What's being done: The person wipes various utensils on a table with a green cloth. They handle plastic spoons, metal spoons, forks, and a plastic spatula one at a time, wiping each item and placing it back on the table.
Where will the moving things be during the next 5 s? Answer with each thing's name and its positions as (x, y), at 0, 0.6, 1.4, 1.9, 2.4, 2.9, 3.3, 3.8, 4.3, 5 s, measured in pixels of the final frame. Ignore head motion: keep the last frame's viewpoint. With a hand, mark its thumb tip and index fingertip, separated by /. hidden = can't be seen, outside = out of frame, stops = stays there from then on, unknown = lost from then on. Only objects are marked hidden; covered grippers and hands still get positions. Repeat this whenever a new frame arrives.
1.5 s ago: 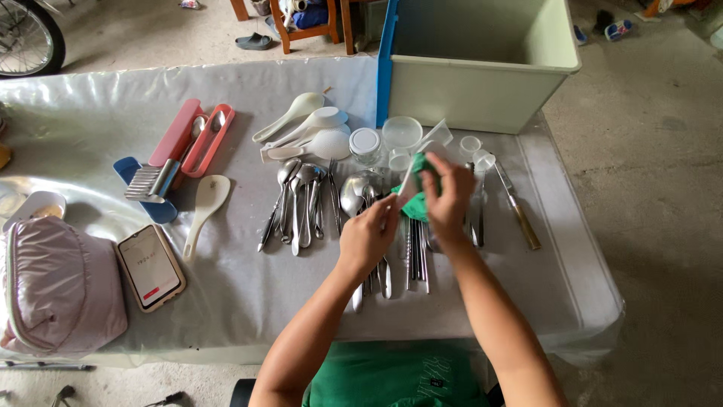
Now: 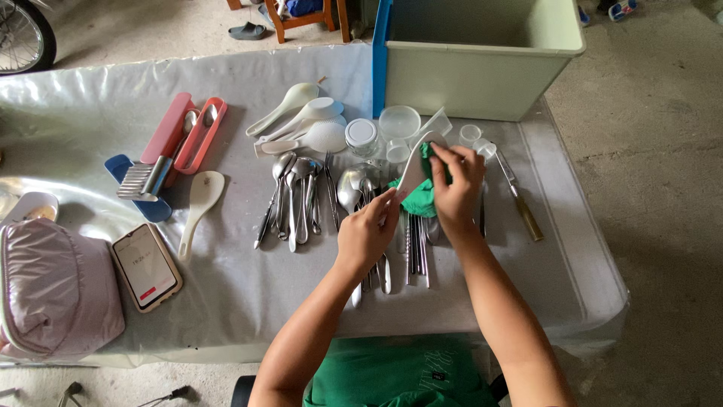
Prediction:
white plastic rice paddle: (412, 176) (419, 172) (378, 156) (323, 171) (323, 177) (367, 192) (326, 162) (399, 165) (354, 154) (302, 121)
green cloth: (420, 190) (431, 186) (404, 181) (381, 195) (400, 207) (420, 207) (409, 196) (406, 187) (465, 169) (458, 174)
left hand: (395, 206)/(392, 190) (401, 211)/(397, 190) (384, 194)/(375, 177) (329, 173)/(343, 175) (315, 170)/(333, 169) (370, 193)/(382, 188) (332, 181)/(347, 170) (393, 199)/(398, 206) (358, 186)/(341, 171) (296, 141)/(289, 124)
right hand: (430, 161)/(432, 147) (453, 153)/(452, 139) (396, 191)/(401, 177) (383, 200)/(387, 184) (397, 197)/(403, 178) (438, 175)/(424, 172) (424, 177)/(414, 179) (411, 183)/(396, 176) (500, 147)/(478, 140) (490, 152)/(467, 145)

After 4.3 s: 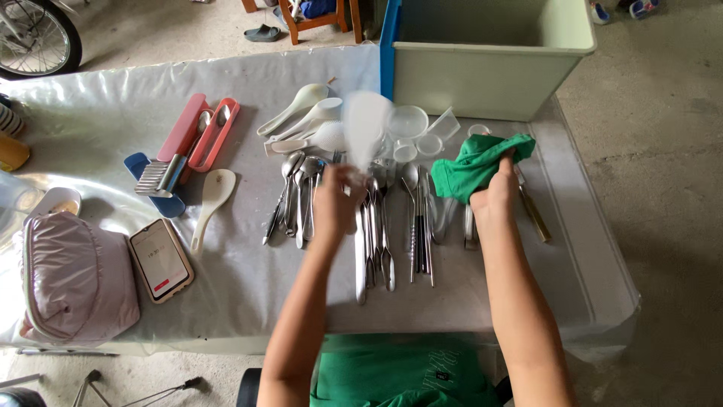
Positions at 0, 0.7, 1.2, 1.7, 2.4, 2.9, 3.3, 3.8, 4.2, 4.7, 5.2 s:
white plastic rice paddle: (361, 149) (312, 117) (313, 115) (298, 110) stops
bunch of small metal spoons: (294, 197) (294, 197) (294, 197) (294, 197) (305, 186) (292, 187) (264, 188) stops
metal forks: (343, 188) (343, 188) (343, 188) (343, 188) (343, 188) (343, 188) (343, 188) (345, 173) (338, 174) (307, 179) (308, 192)
left hand: (366, 181)/(349, 166) (306, 136)/(299, 119) (316, 131)/(303, 128) (293, 117)/(290, 106) (337, 198)/(297, 166) (313, 196)/(287, 168) (285, 192)/(255, 167) (356, 172)/(330, 178) (331, 176)/(331, 180) (307, 179)/(297, 185) (363, 215)/(348, 209)

